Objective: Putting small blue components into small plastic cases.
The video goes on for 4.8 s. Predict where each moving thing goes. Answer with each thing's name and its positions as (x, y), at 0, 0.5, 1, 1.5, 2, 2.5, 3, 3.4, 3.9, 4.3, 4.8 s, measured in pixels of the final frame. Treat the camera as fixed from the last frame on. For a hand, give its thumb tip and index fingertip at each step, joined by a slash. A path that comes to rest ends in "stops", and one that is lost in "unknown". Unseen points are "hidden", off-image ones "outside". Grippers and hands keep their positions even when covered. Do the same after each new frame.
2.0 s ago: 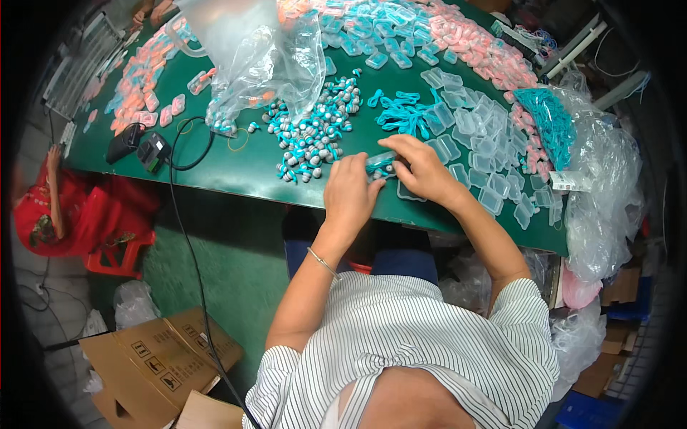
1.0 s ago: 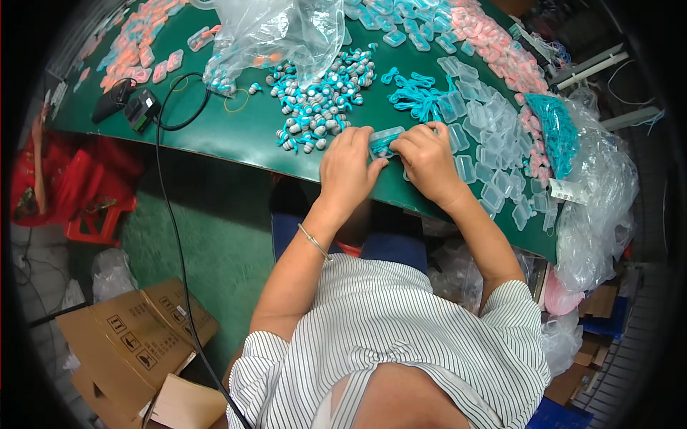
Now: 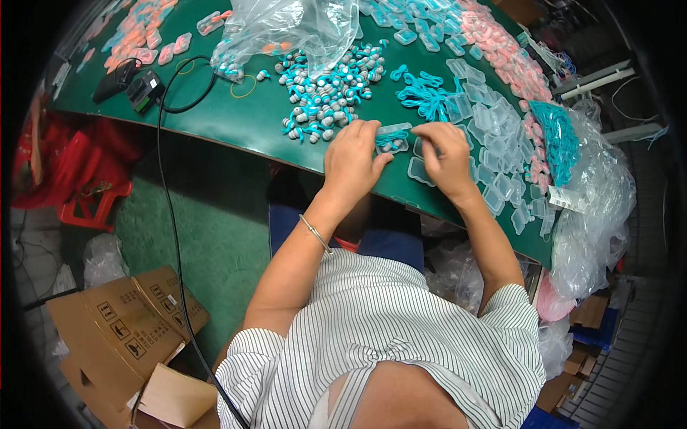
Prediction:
clear hinged plastic case: (393, 138) (391, 137) (387, 135) (384, 135) (392, 132) (389, 133) (393, 137) (405, 144) (417, 138) (427, 56) (423, 49)
left hand: (388, 157)/(378, 125) (387, 149)/(376, 124) (380, 149)/(369, 132) (376, 147)/(368, 126) (385, 145)/(374, 127) (386, 145)/(373, 126) (387, 147)/(377, 128) (400, 151)/(393, 129) (412, 148)/(405, 135) (398, 137)/(398, 117) (391, 136)/(397, 126)
right hand: (420, 143)/(413, 131) (404, 147)/(401, 124) (398, 147)/(399, 124) (394, 148)/(396, 125) (395, 148)/(400, 120) (405, 141)/(404, 119) (409, 148)/(411, 126) (416, 152)/(413, 129) (422, 150)/(419, 129) (427, 63)/(427, 52) (433, 102)/(430, 92)

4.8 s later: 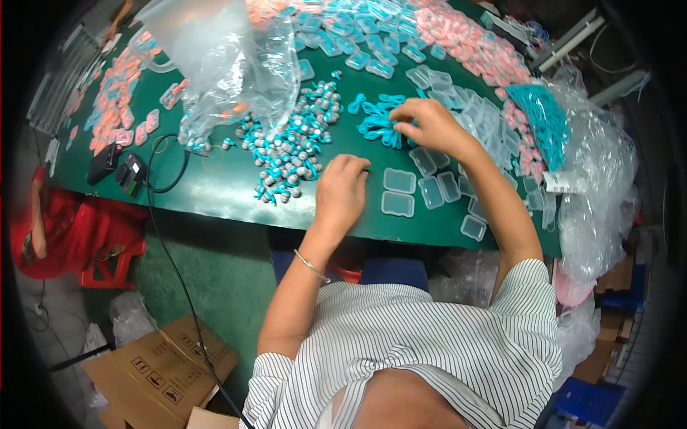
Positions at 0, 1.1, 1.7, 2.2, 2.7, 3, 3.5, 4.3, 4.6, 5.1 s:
blue and grey earplug: hidden hidden (360, 184) (357, 193) (393, 201) (391, 199) (392, 205) stops
blue and grey earplug: hidden (525, 175) (506, 164) (472, 191) (402, 207) (401, 207) (404, 214) stops
left hand: (362, 173)/(365, 162) (304, 162)/(306, 161) (352, 181)/(354, 172) (353, 195)/(353, 189) (389, 202)/(388, 194) (389, 203)/(386, 192) (393, 215)/(388, 195) (392, 216)/(389, 188) (392, 216)/(388, 188) (394, 217)/(390, 183)
right hand: (400, 124)/(395, 115) (453, 210)/(459, 197) (502, 166)/(505, 162) (474, 196)/(473, 188) (411, 209)/(407, 201) (410, 209)/(407, 200) (421, 153)/(419, 147) (417, 194)/(417, 183) (411, 201)/(406, 194) (412, 181)/(408, 170)

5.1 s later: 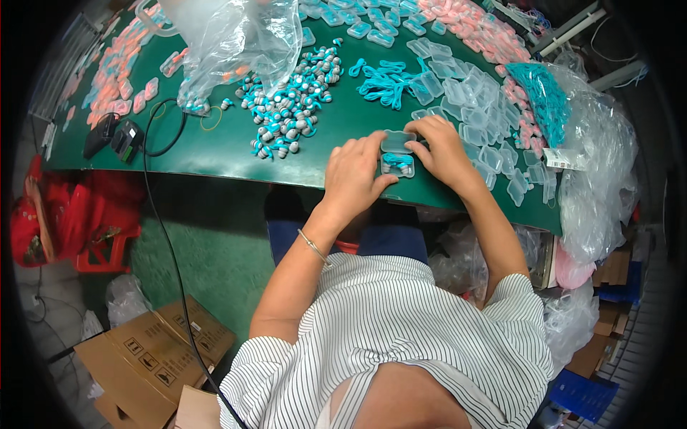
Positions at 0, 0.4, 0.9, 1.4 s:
clear hinged plastic case: (397, 153) (402, 160) (395, 69) (383, 54)
left hand: (394, 178)/(389, 142) (394, 165)/(389, 146) (380, 147)/(366, 119) (381, 161)/(379, 147)
right hand: (412, 142)/(408, 132) (407, 170)/(407, 151) (403, 74)/(403, 62) (419, 58)/(421, 56)

